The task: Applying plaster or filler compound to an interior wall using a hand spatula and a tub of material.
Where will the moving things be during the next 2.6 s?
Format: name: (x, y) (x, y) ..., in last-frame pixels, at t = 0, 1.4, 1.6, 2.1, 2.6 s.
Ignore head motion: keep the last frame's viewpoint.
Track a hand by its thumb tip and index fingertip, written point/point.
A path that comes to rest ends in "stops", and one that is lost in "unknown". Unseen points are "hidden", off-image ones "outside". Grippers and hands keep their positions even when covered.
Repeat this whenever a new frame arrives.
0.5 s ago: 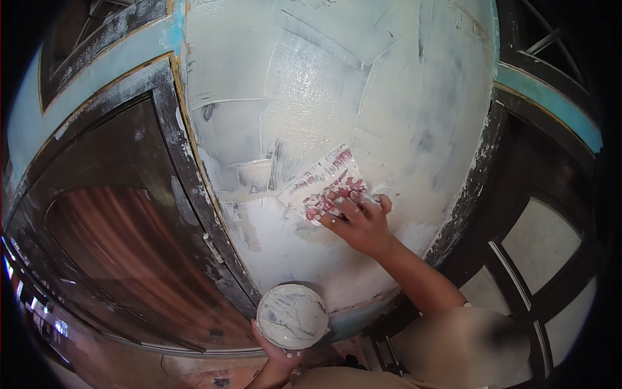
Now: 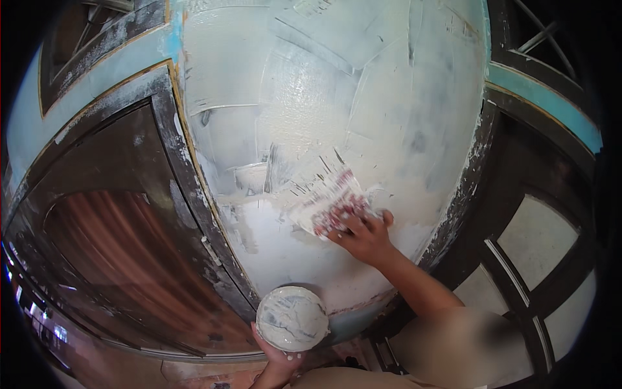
red and white plaster scraper: (333, 204) (309, 187) (285, 153) (294, 166) (301, 167)
right hand: (334, 228)/(332, 235) (329, 173)/(323, 173) (311, 137)/(297, 134) (314, 143)/(300, 142) (320, 142)/(307, 140)

